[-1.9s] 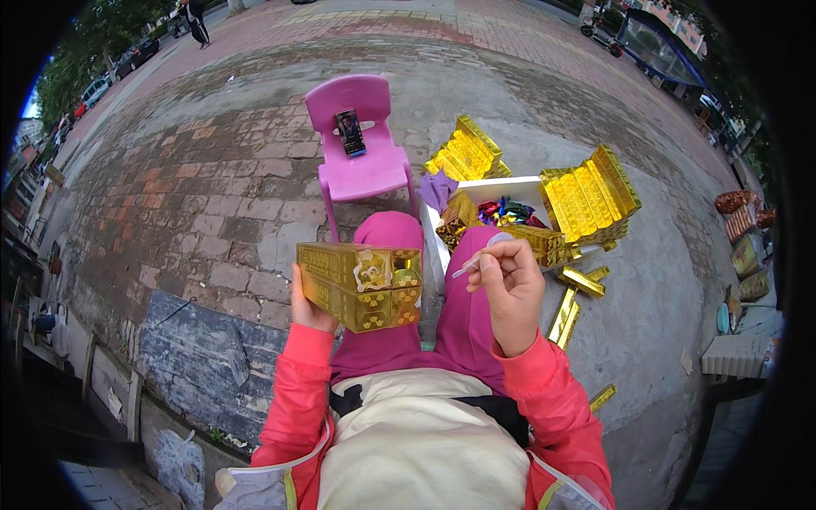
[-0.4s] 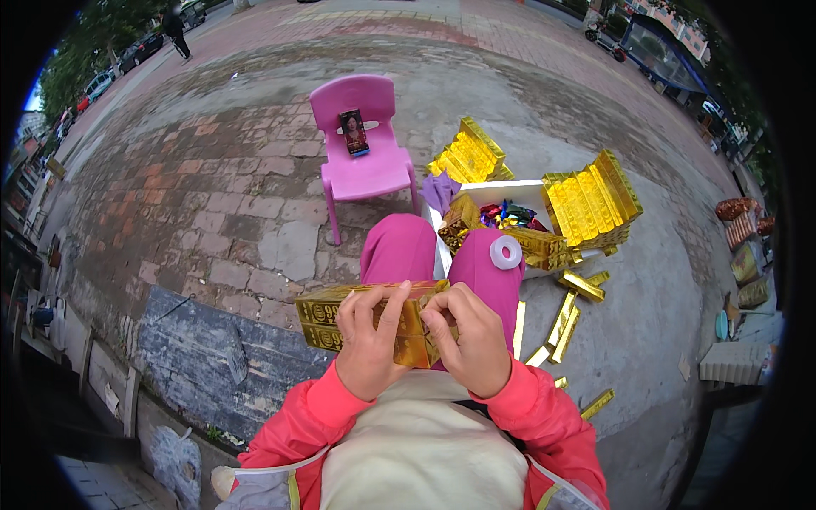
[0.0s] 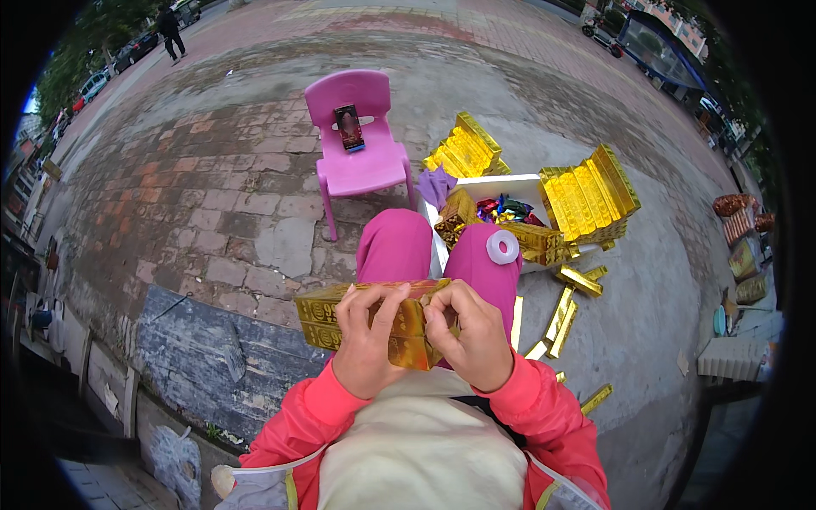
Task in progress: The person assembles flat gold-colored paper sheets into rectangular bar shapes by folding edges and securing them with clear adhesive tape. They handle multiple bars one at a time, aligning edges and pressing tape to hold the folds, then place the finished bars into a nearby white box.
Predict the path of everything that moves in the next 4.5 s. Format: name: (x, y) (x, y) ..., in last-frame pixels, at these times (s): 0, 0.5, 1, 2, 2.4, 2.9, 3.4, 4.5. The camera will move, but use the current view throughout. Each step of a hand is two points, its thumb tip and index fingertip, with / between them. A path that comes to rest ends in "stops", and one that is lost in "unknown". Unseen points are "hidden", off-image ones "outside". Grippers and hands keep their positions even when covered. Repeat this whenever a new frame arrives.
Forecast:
left hand: (421, 351)/(407, 287) (422, 351)/(408, 289) (421, 354)/(411, 290) (407, 335)/(379, 266) (406, 346)/(394, 273) (405, 349)/(396, 274) (409, 349)/(405, 278) (412, 352)/(405, 283)
right hand: (430, 312)/(437, 309) (433, 311)/(439, 310) (441, 295)/(449, 291) (419, 317)/(418, 302) (416, 323)/(418, 312) (417, 328)/(421, 316) (421, 325)/(424, 314) (431, 325)/(434, 315)

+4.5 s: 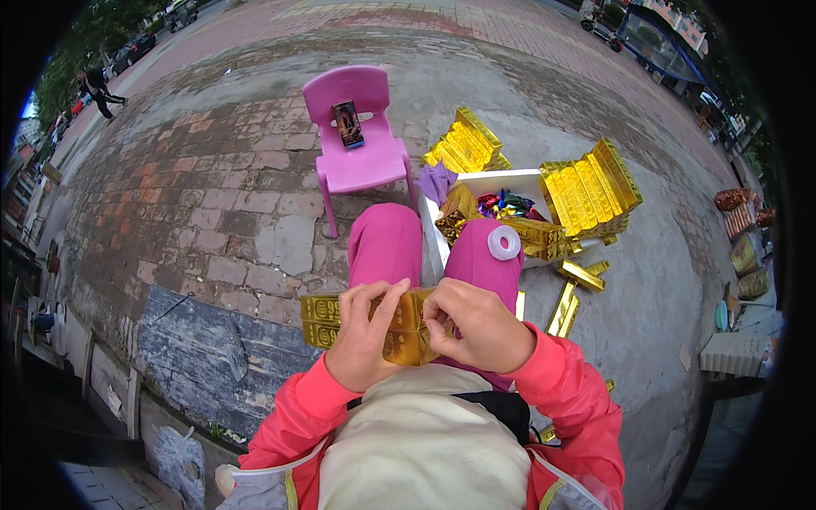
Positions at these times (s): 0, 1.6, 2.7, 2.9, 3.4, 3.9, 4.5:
white tape backing strip: hidden (414, 306) (420, 323) (421, 323) (430, 314) (423, 317) (418, 309)
left hand: (414, 350)/(406, 281) (407, 344)/(388, 268) (410, 355)/(395, 285) (410, 355)/(397, 285) (416, 355)/(403, 280) (411, 356)/(399, 278) (405, 340)/(388, 267)
right hand: (432, 323)/(435, 313) (430, 307)/(432, 294) (421, 299)/(427, 290) (427, 296)/(429, 288) (445, 303)/(448, 295) (439, 307)/(433, 290) (436, 315)/(441, 301)

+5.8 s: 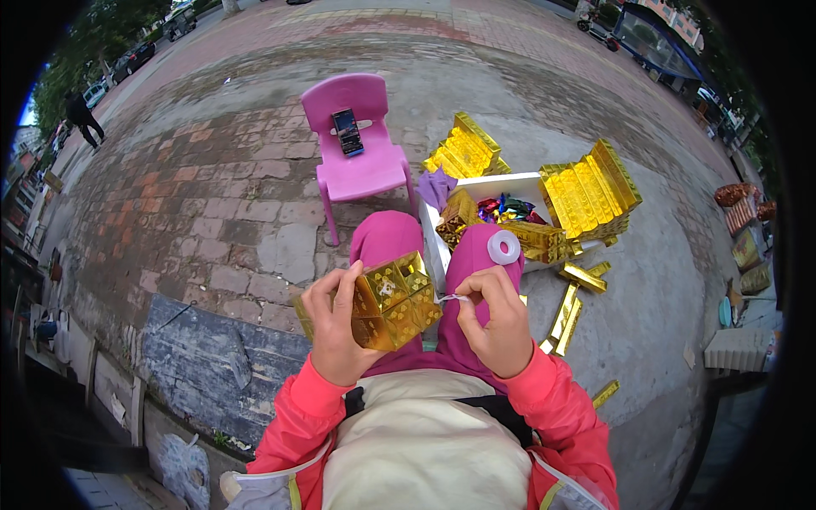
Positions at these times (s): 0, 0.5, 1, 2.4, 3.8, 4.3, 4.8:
gold paper bar bundle: (376, 305) (373, 318) (370, 323) (367, 291) (347, 267) (552, 206) (514, 227)
left hand: (399, 329)/(358, 262) (405, 342)/(379, 279) (409, 345)/(389, 282) (389, 326)/(324, 255) (233, 249)/(269, 209) (427, 333)/(413, 305) (416, 332)/(408, 300)
right hand: (463, 309)/(458, 293) (410, 315)/(417, 303) (415, 310)/(423, 304) (462, 298)/(464, 287) (415, 364)/(442, 271) (562, 239)/(592, 237) (509, 260)/(545, 252)

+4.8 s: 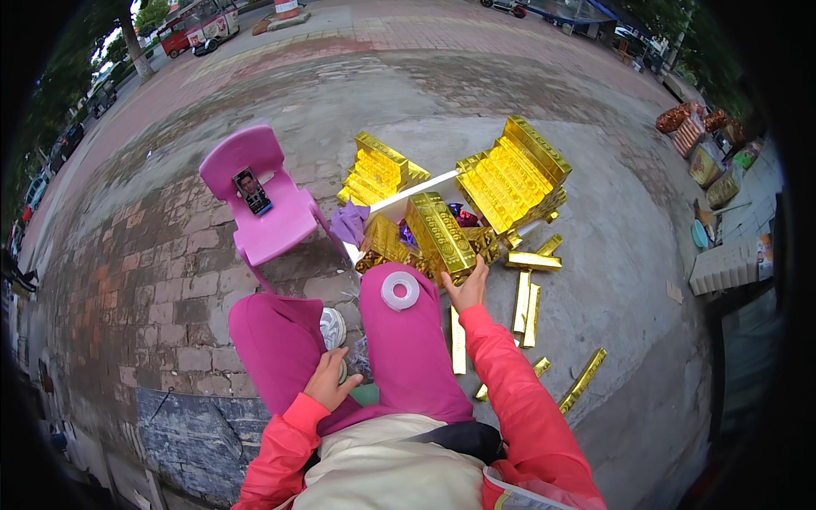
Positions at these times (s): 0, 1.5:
gold paper bar bundle: (440, 238) (406, 229)
left hand: (361, 378)/(346, 347) (379, 382)/(365, 347)
right hand: (443, 274)/(479, 254) (439, 298)/(431, 284)

